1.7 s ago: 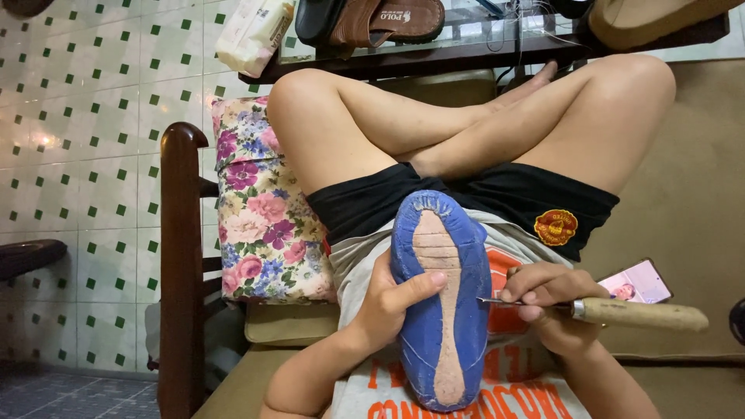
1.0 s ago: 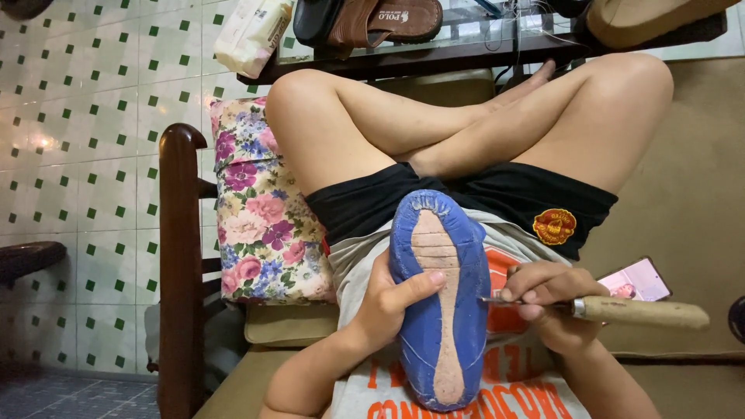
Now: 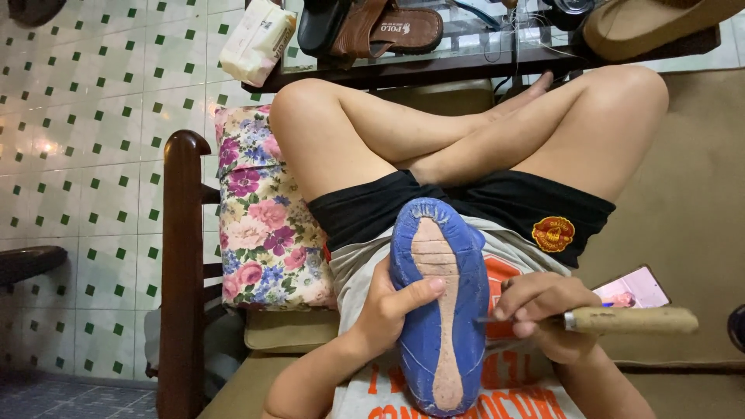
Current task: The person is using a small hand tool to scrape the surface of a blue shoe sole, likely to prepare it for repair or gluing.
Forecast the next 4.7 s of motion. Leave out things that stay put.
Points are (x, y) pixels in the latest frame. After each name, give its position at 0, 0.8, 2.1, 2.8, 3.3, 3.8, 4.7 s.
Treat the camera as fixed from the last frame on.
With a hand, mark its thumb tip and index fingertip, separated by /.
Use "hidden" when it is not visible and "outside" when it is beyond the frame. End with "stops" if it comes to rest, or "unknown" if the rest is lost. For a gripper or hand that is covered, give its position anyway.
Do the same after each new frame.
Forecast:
blue shoe with exposed sole: (440, 306) (437, 307) (435, 307) (434, 305) (430, 308) (427, 303) (417, 281)
wooden-handled scraping tool: (587, 320) (582, 317) (615, 251) (587, 219) (590, 222) (609, 229) (599, 254)
left hand: (434, 287)/(444, 263) (433, 287)/(442, 263) (428, 288)/(438, 266) (427, 286)/(437, 265) (423, 285)/(433, 265) (419, 280)/(425, 259) (405, 260)/(410, 231)
right hand: (519, 330)/(519, 326) (514, 332)/(520, 330) (588, 257)/(587, 255) (583, 213)/(563, 213) (584, 210)/(561, 208) (606, 210)/(594, 207) (536, 272)/(527, 256)

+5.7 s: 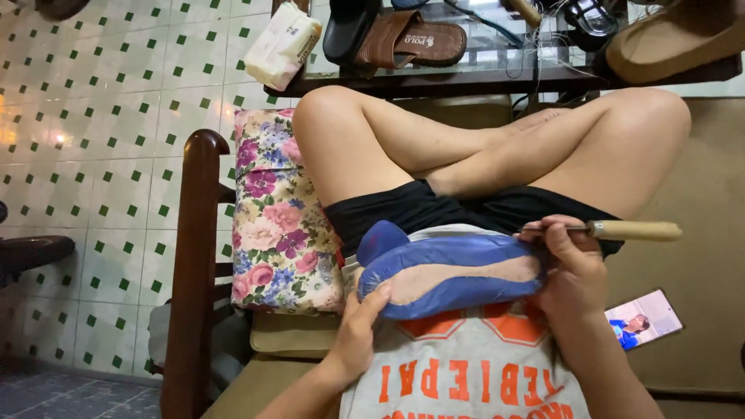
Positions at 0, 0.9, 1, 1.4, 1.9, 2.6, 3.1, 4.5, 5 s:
blue shoe with exposed sole: (452, 275) (480, 256) (487, 258) (477, 288) (473, 313) (483, 312) (488, 315) (493, 321) (494, 322)
wooden-handled scraping tool: (601, 229) (631, 263) (615, 298) (558, 347) (553, 369) (555, 371) (560, 368) (560, 376) (571, 370)
left hand: (381, 292)/(391, 274) (450, 298)/(447, 286) (461, 310)/(458, 298) (458, 334)/(457, 336) (462, 364)/(457, 369) (468, 365)/(469, 374) (470, 365)/(468, 370) (473, 371)/(473, 380) (476, 373)/(470, 381)
right hand: (560, 226)/(551, 223) (547, 230)/(556, 226) (530, 259)/(549, 259) (492, 309)/(512, 315) (485, 329)/(506, 338) (489, 324)/(513, 341) (491, 327)/(513, 342) (496, 328)/(523, 348) (505, 329)/(529, 337)

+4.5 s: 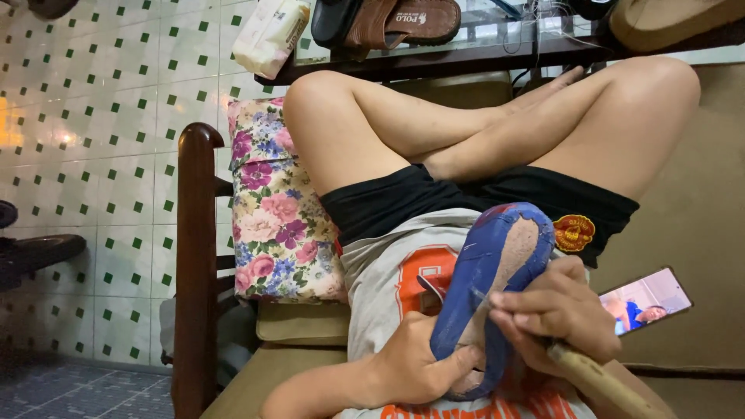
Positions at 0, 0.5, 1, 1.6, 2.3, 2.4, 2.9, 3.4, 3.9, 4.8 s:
wooden-handled scraping tool: (562, 355) (574, 349) (576, 340) (568, 354) stops
right hand: (496, 308)/(523, 328) (504, 308)/(529, 316) (506, 307)/(524, 311) (501, 314)/(522, 327) (503, 317)/(525, 331) (506, 308)/(531, 321) (506, 311)/(530, 323) (501, 312)/(521, 325) (498, 317)/(519, 327) (507, 304)/(533, 321)

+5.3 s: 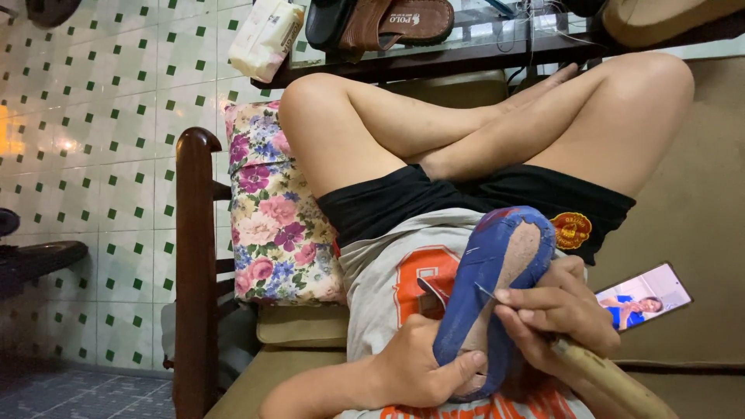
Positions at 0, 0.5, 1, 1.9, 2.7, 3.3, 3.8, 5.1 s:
blue shoe with exposed sole: (492, 304) (494, 303) (502, 271) (500, 268) (500, 272) (495, 266) (495, 267) (487, 278)
wooden-handled scraping tool: (567, 350) (570, 351) (559, 352) (549, 347) (562, 340) (555, 348) (553, 351) (618, 323)
left hand: (475, 358)/(464, 363) (474, 354)/(459, 364) (477, 327)/(470, 329) (482, 318)/(486, 322) (477, 323)/(471, 327) (477, 319)/(470, 322) (472, 318)/(467, 323) (470, 324)/(472, 317)
right hand: (500, 306)/(525, 324) (506, 304)/(526, 319) (497, 302)/(514, 323) (479, 310)/(500, 320) (503, 279)/(524, 297) (489, 307)/(508, 322) (487, 310)/(508, 324) (542, 278)/(565, 291)

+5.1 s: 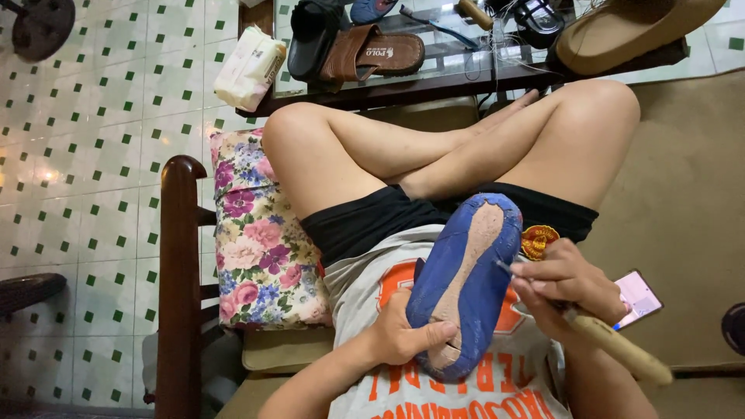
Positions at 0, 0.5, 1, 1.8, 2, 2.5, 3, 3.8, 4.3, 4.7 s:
wooden-handled scraping tool: (582, 322) (580, 329) (578, 327) (577, 325) (575, 322) (574, 325) (573, 321) (572, 324) (575, 329) (564, 323)
right hand: (515, 285)/(535, 295) (510, 297)/(530, 306) (509, 298)/(533, 300) (510, 293)/(528, 303) (507, 294)/(531, 301) (508, 297)/(527, 304) (513, 291)/(531, 296) (506, 296)/(523, 306) (507, 296)/(527, 305) (500, 291)/(519, 299)

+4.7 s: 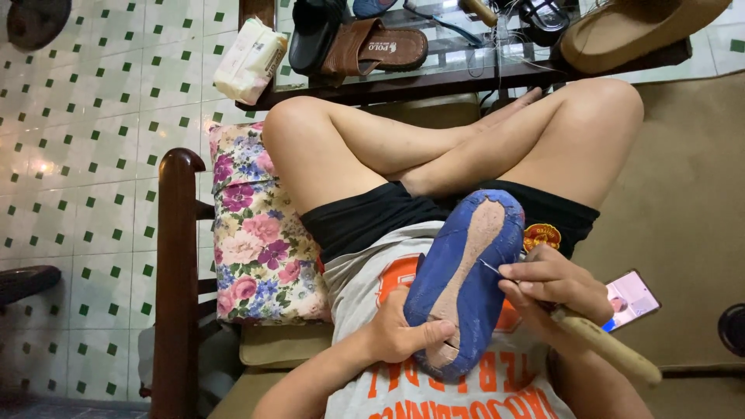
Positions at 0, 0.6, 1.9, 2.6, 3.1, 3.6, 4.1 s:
blue shoe with exposed sole: (464, 286) (466, 280) (466, 278) (467, 276) (472, 300) (455, 300) (447, 304)
wooden-handled scraping tool: (568, 320) (577, 320) (579, 331) (592, 322) (609, 231) (617, 250) (601, 330)
left hand: (450, 330)/(453, 321) (451, 325)/(448, 324) (449, 325)/(446, 324) (450, 321)/(449, 312) (443, 349)/(442, 329) (463, 294)/(473, 204) (452, 297)/(464, 207)
right hand: (503, 288)/(523, 296) (512, 285)/(529, 287) (505, 317)/(524, 327) (518, 329)/(530, 330) (546, 234)/(561, 229) (556, 247)/(575, 239) (508, 301)/(532, 308)

